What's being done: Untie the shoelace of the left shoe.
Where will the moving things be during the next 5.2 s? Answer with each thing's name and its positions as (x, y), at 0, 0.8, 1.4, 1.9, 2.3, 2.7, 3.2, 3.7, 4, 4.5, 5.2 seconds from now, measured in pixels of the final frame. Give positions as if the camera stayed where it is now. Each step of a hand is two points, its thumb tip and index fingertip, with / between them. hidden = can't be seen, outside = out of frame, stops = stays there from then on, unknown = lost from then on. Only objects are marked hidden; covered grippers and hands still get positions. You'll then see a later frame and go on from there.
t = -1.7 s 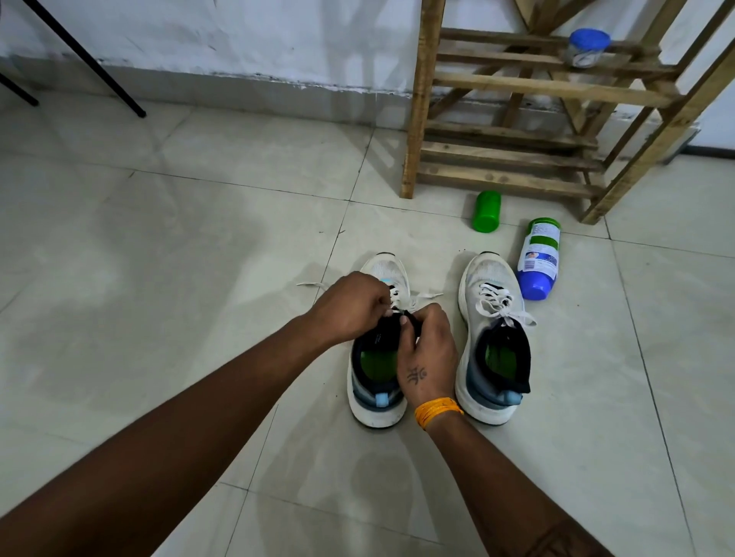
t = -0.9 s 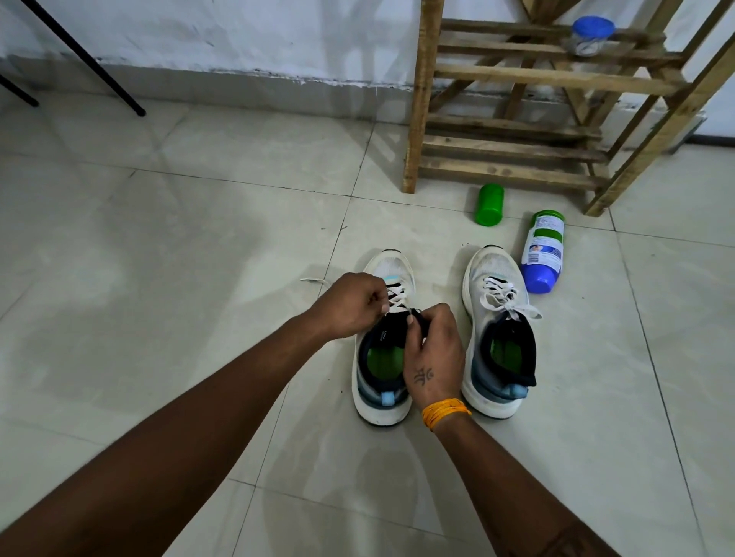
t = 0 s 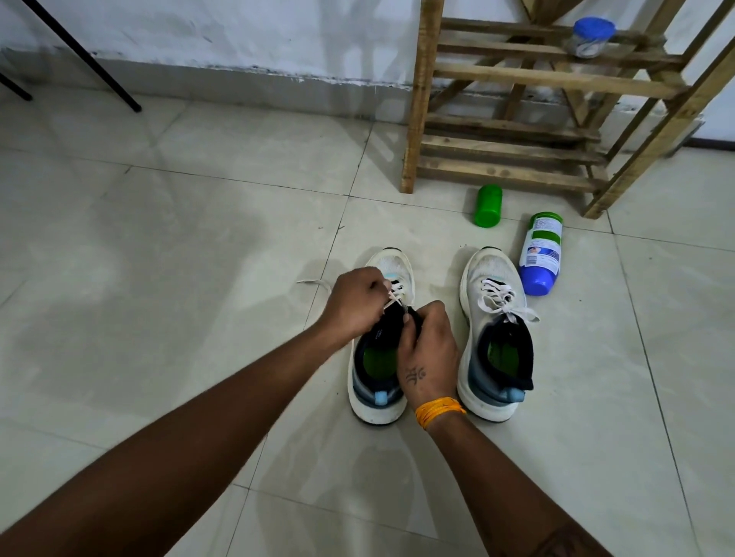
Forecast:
white shoelace: (392, 295) (387, 288) (352, 296) (360, 300) (383, 299) (363, 303) (363, 306) (386, 301) (374, 302) (360, 304) (376, 300)
left hand: (380, 287)/(379, 302) (367, 284)/(330, 267) (370, 310)/(370, 313) (365, 320)/(360, 326) (363, 318)/(356, 328) (363, 318)/(358, 327) (363, 319)/(357, 330) (362, 317)/(358, 326) (362, 316)/(355, 324) (355, 314)/(350, 323) (349, 314)/(343, 325)
right hand: (412, 315)/(419, 325) (418, 314)/(425, 325) (378, 307)/(382, 307) (379, 313)/(377, 298) (429, 276)/(431, 278) (397, 295)/(397, 296) (374, 315)/(379, 305) (437, 302)/(428, 313) (392, 292)/(397, 266) (377, 307)/(382, 311) (405, 286)/(397, 294)

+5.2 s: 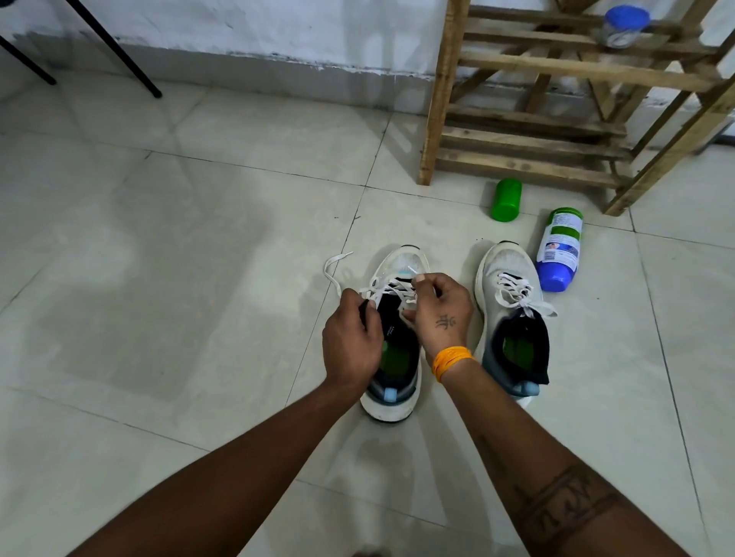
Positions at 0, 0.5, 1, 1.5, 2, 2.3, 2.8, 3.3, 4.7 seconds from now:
white shoelace: (393, 289) (411, 291) (411, 286) (396, 288) (407, 291) (392, 290) (403, 290) (414, 297) (406, 292)
left hand: (365, 303)/(360, 313) (397, 291)/(408, 290) (379, 274)/(385, 275) (349, 262)/(358, 263) (408, 298)/(411, 295) (340, 260)/(343, 259) (386, 279)/(393, 281) (409, 296)/(415, 291) (397, 300)/(402, 306)
right hand: (422, 276)/(414, 284) (393, 318)/(412, 304) (446, 308)/(447, 314) (433, 308)/(435, 313) (429, 309)/(432, 314) (435, 310)/(437, 315) (436, 310)/(438, 316) (432, 310)/(434, 316) (416, 302)/(417, 295)

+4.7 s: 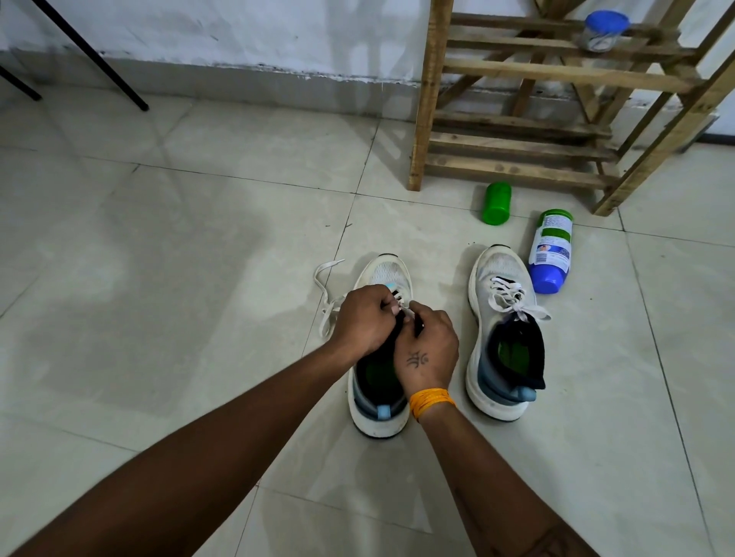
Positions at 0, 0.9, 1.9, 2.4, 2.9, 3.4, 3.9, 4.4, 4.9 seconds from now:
white shoelace: (399, 300) (402, 303) (388, 303) (370, 306) (387, 305) (391, 307) (398, 307) (394, 305) (366, 314)
left hand: (390, 308)/(395, 314) (403, 307)/(404, 306) (392, 308)/(375, 294) (360, 314)/(357, 323) stops
right hand: (409, 310)/(410, 302) (416, 309)/(412, 310) (413, 318)/(419, 318) (384, 318)/(381, 313) (409, 307)/(405, 286) (431, 293)/(432, 281) (444, 290)/(447, 290) (436, 289)/(438, 288) (374, 319)/(382, 320)

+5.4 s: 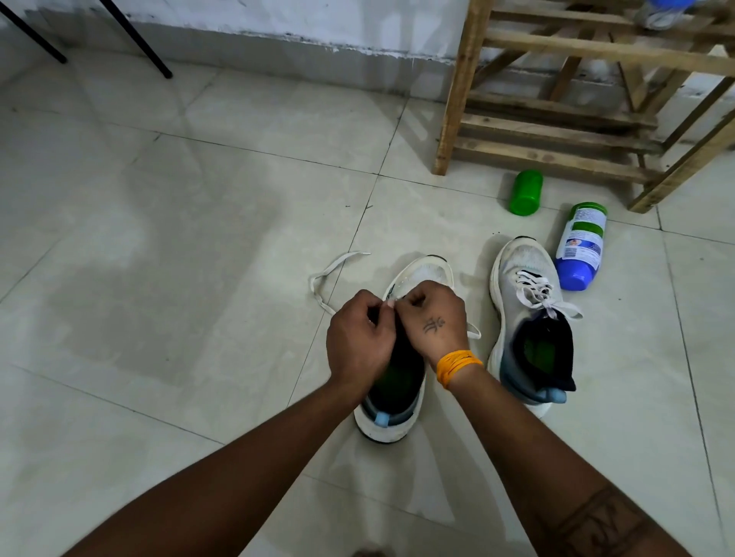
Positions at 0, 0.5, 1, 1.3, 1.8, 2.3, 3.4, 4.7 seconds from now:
white shoelace: (387, 299) (404, 302) (400, 303) (396, 303) (396, 303) (402, 294) (408, 292) (404, 288)
left hand: (384, 294)/(380, 317) (397, 294)/(391, 306) (389, 296)/(392, 302) (387, 296)/(392, 302) (393, 318)/(388, 314) (369, 308)/(365, 313) (389, 286)/(400, 278) (390, 265)/(387, 273)
right hand: (402, 303)/(407, 317) (410, 311)/(404, 310) (402, 307)/(401, 311) (399, 308)/(400, 307) (403, 308)/(406, 313) (458, 269)/(473, 239) (428, 317)/(426, 323) (441, 319)/(436, 326)

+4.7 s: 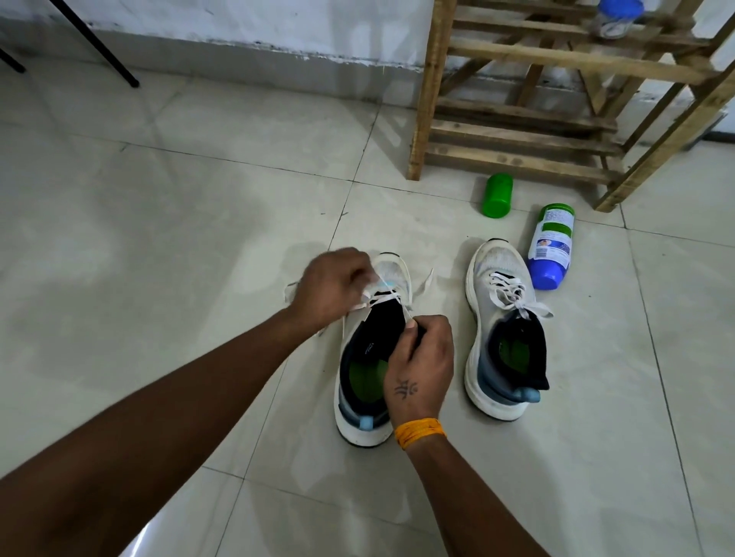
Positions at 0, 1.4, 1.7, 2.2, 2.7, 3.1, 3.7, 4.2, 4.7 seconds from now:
white shoelace: (380, 294) (350, 288) (354, 287) (349, 290) (358, 294) (349, 286) (377, 295) (380, 293) (380, 290)
left hand: (365, 272)/(363, 279) (347, 309)/(347, 317) (344, 308)/(344, 316) (350, 313)/(349, 324) (352, 313)/(350, 323) (349, 314)/(347, 322) (349, 314)/(346, 327) (346, 317)/(342, 330) (364, 314)/(360, 326)
right hand: (416, 324)/(412, 331) (373, 308)/(376, 296) (405, 283)/(410, 288) (386, 303)/(389, 295) (383, 305)/(384, 296) (385, 312)/(369, 294) (428, 272)/(426, 255) (452, 274)/(459, 267) (416, 290)/(422, 297)

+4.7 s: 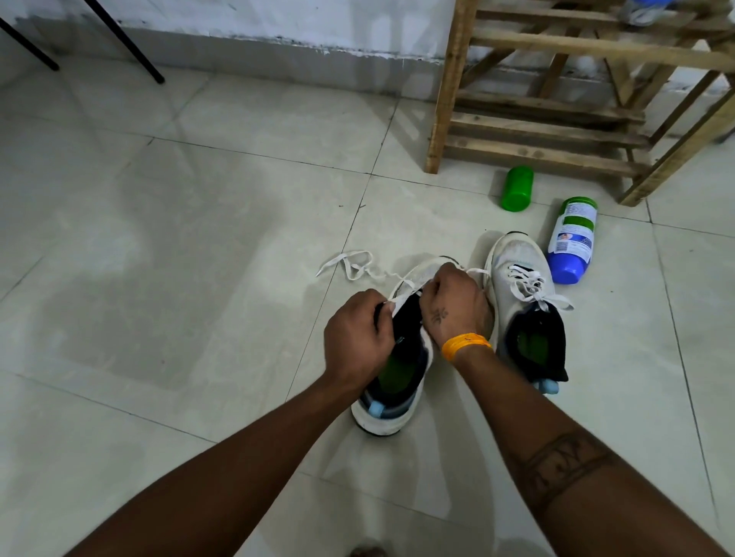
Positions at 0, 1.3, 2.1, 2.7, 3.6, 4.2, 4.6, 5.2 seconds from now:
white sneaker with green insole: (402, 346) (382, 347) stops
white shoelace: (397, 281) (390, 290) (379, 290) (386, 293) (417, 292) (377, 289) (383, 290) (368, 288)
left hand: (381, 304)/(378, 316) (378, 299)/(381, 303) (368, 311)/(379, 312) (369, 307)/(382, 302) (396, 313)/(393, 300) (366, 312)/(375, 313) (359, 309)/(368, 314) (359, 312)/(367, 319)
right hand: (433, 282)/(439, 289) (397, 311)/(411, 308) (389, 306)/(391, 318) (402, 305)/(403, 317) (419, 316)/(416, 305) (397, 302)/(405, 302) (428, 280)/(437, 286) (400, 281)/(412, 297)

